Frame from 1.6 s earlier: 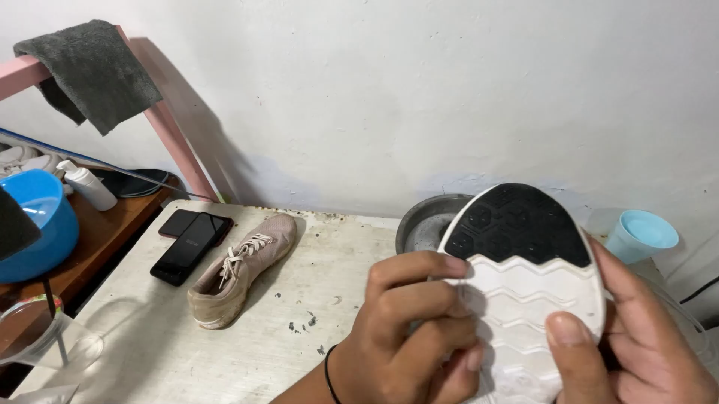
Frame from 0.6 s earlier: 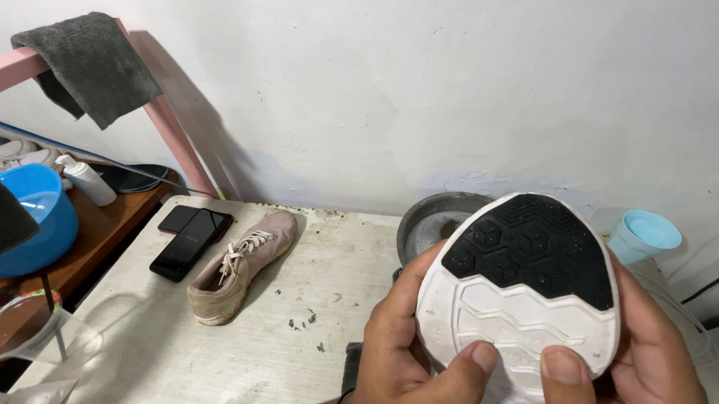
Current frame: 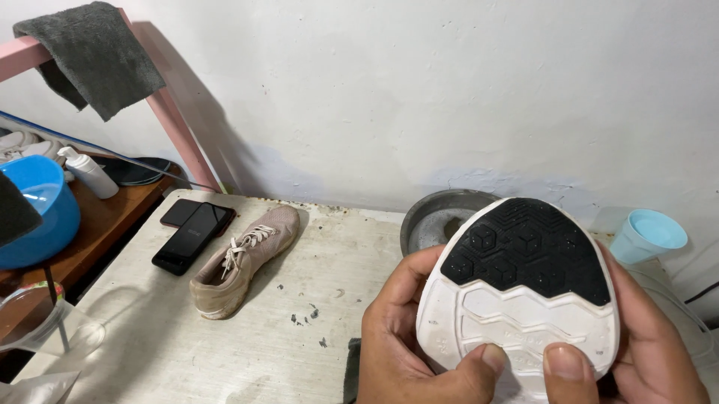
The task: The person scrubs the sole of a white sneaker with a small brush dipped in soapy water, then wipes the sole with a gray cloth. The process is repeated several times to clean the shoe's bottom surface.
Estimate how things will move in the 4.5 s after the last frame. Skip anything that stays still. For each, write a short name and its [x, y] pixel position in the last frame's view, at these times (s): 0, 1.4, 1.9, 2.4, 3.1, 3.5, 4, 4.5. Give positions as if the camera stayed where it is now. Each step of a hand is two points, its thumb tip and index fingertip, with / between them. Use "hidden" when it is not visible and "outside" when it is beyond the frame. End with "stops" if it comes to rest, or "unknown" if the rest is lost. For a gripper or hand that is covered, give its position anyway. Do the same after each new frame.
sneaker with white and black sole: [517, 323] [505, 321] [506, 322] [506, 324] [507, 324] [497, 319] [492, 316] [488, 317]
left hand: [493, 348]/[478, 262] [487, 344]/[481, 256] [472, 352]/[472, 263] [479, 351]/[480, 262] [485, 352]/[482, 259] [474, 337]/[478, 266] [470, 325]/[475, 256] [459, 326]/[482, 272]
right hand: [546, 345]/[579, 244] [529, 340]/[579, 251] [531, 344]/[583, 256] [530, 352]/[587, 256] [528, 353]/[585, 257] [521, 339]/[574, 252] [510, 338]/[562, 248] [503, 343]/[553, 253]

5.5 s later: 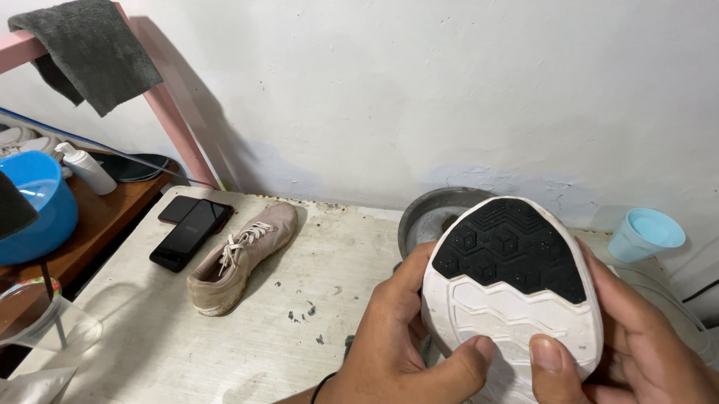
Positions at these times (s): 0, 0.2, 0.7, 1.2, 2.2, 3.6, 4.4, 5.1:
sneaker with white and black sole: [512, 314] [515, 315] [501, 318] [525, 320] [537, 317] [501, 314] [508, 313] [510, 314]
left hand: [484, 337]/[495, 253] [493, 336]/[494, 250] [470, 334]/[482, 264] [497, 344]/[491, 250] [388, 287]/[413, 277] [461, 331]/[477, 241] [477, 325]/[489, 243] [491, 334]/[485, 249]
right hand: [529, 338]/[557, 238] [521, 338]/[558, 242] [512, 342]/[559, 246] [552, 334]/[581, 247] [581, 312]/[609, 233] [520, 354]/[559, 248] [531, 338]/[565, 244] [530, 334]/[559, 242]

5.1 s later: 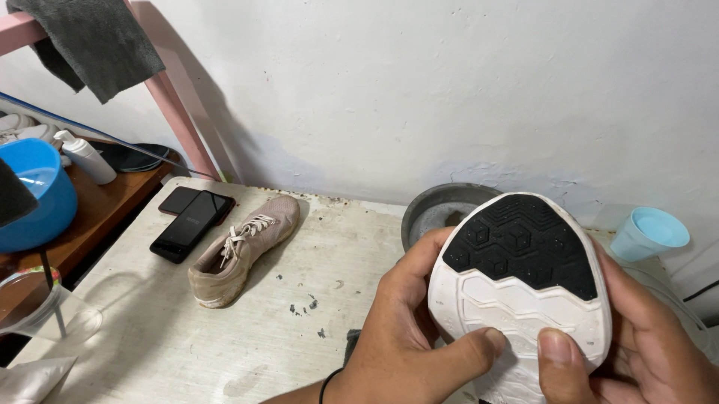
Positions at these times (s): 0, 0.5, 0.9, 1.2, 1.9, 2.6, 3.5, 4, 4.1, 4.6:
sneaker with white and black sole: [519, 311] [517, 310] [513, 310] [504, 309] [496, 308] [447, 293] [419, 283] [434, 254] [414, 255] [382, 265]
left hand: [502, 330]/[496, 245] [472, 318]/[496, 245] [505, 331]/[496, 240] [472, 320]/[487, 245] [496, 290]/[480, 222] [432, 235]/[423, 192] [384, 216]/[381, 184] [339, 319]/[361, 206] [309, 302]/[335, 192] [288, 326]/[348, 227]
right hand: [539, 331]/[569, 238] [529, 338]/[557, 233] [535, 340]/[560, 232] [529, 325]/[564, 236] [569, 289]/[561, 235] [601, 279]/[579, 293] [505, 368]/[506, 244] [531, 361]/[500, 279] [549, 388]/[504, 311] [467, 373]/[475, 323]

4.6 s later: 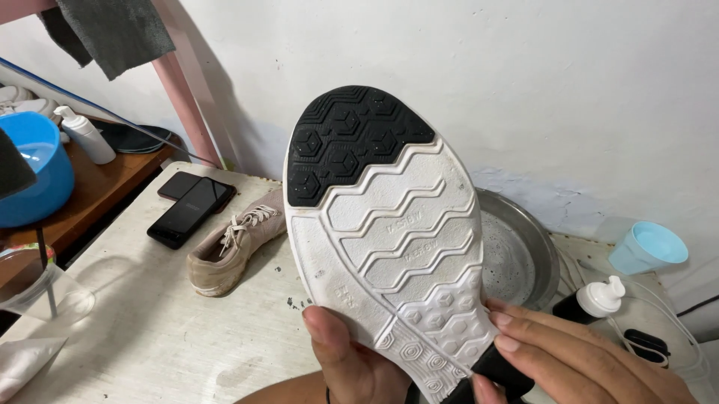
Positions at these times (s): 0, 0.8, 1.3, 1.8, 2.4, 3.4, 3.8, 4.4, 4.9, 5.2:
sneaker with white and black sole: [401, 264] [422, 262] [442, 263] [462, 252] [413, 250] [394, 253] [354, 243] [327, 225] [310, 224] [277, 223]
left hand: [304, 320]/[367, 223] [329, 282]/[362, 184] [323, 318]/[382, 196] [322, 341]/[393, 222] [328, 196]/[404, 162] [305, 168]/[396, 138] [276, 157]/[345, 161] [245, 132]/[322, 108] [226, 132]/[298, 104] [227, 142]/[296, 115]
right hand: [481, 377]/[494, 327] [457, 352]/[487, 348] [454, 361]/[495, 372] [522, 342]/[497, 313] [594, 327]/[562, 322] outside [348, 394]/[422, 334] outside/[356, 316] outside/[311, 338] [224, 394]/[306, 312]

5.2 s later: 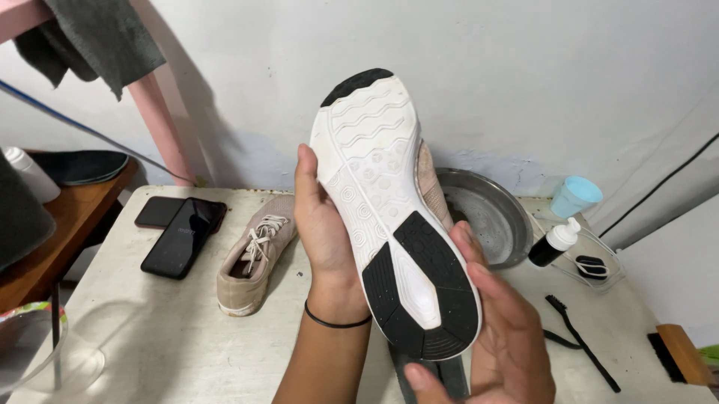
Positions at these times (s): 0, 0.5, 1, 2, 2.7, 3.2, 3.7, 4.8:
sneaker with white and black sole: [391, 211] [414, 235] [462, 277] [334, 366] [337, 362] [327, 364] [346, 360] [348, 355]
small black scrubbing brush: [555, 338] [555, 338] [555, 338] [522, 312] [468, 206] [534, 259] outside outside
left hand: [306, 149]/[356, 118] [302, 200]/[343, 144] [448, 395]/[355, 334] outside outside outside outside outside
right hand: [403, 356]/[466, 268] [424, 339]/[522, 267] [479, 370]/[550, 304] [534, 320]/[521, 308] [470, 203]/[470, 205] [533, 259]/[532, 252] outside outside

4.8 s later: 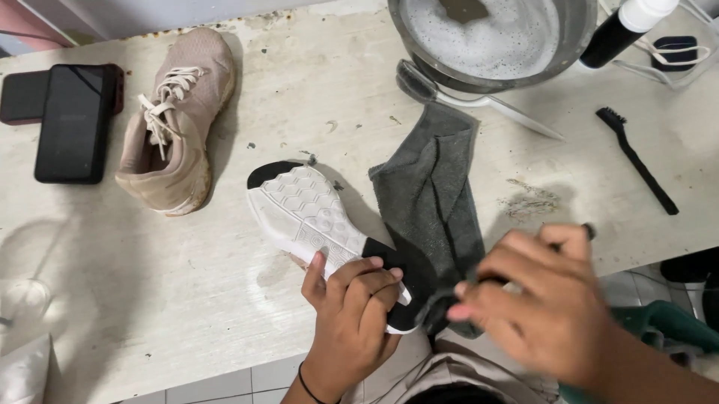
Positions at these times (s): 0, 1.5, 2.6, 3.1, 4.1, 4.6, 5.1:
sneaker with white and black sole: [329, 238] [326, 257] [331, 267] [337, 265] [334, 252] [326, 250] [333, 248]
small black scrubbing brush: [477, 286] [513, 300] [582, 275] [528, 310] [464, 342] [453, 331] [460, 296]
left hand: [398, 309]/[397, 293] [388, 333]/[373, 327] [355, 349]/[355, 347] [374, 338]/[368, 347] [386, 312]/[386, 325] [388, 326]/[373, 316] [385, 324]/[369, 319]
right hand: [442, 311]/[456, 304] [489, 298]/[498, 290] [577, 281]/[576, 253] [516, 315]/[512, 291] [458, 381]/[453, 349] [448, 352]/[431, 325] [463, 294]/[473, 313]

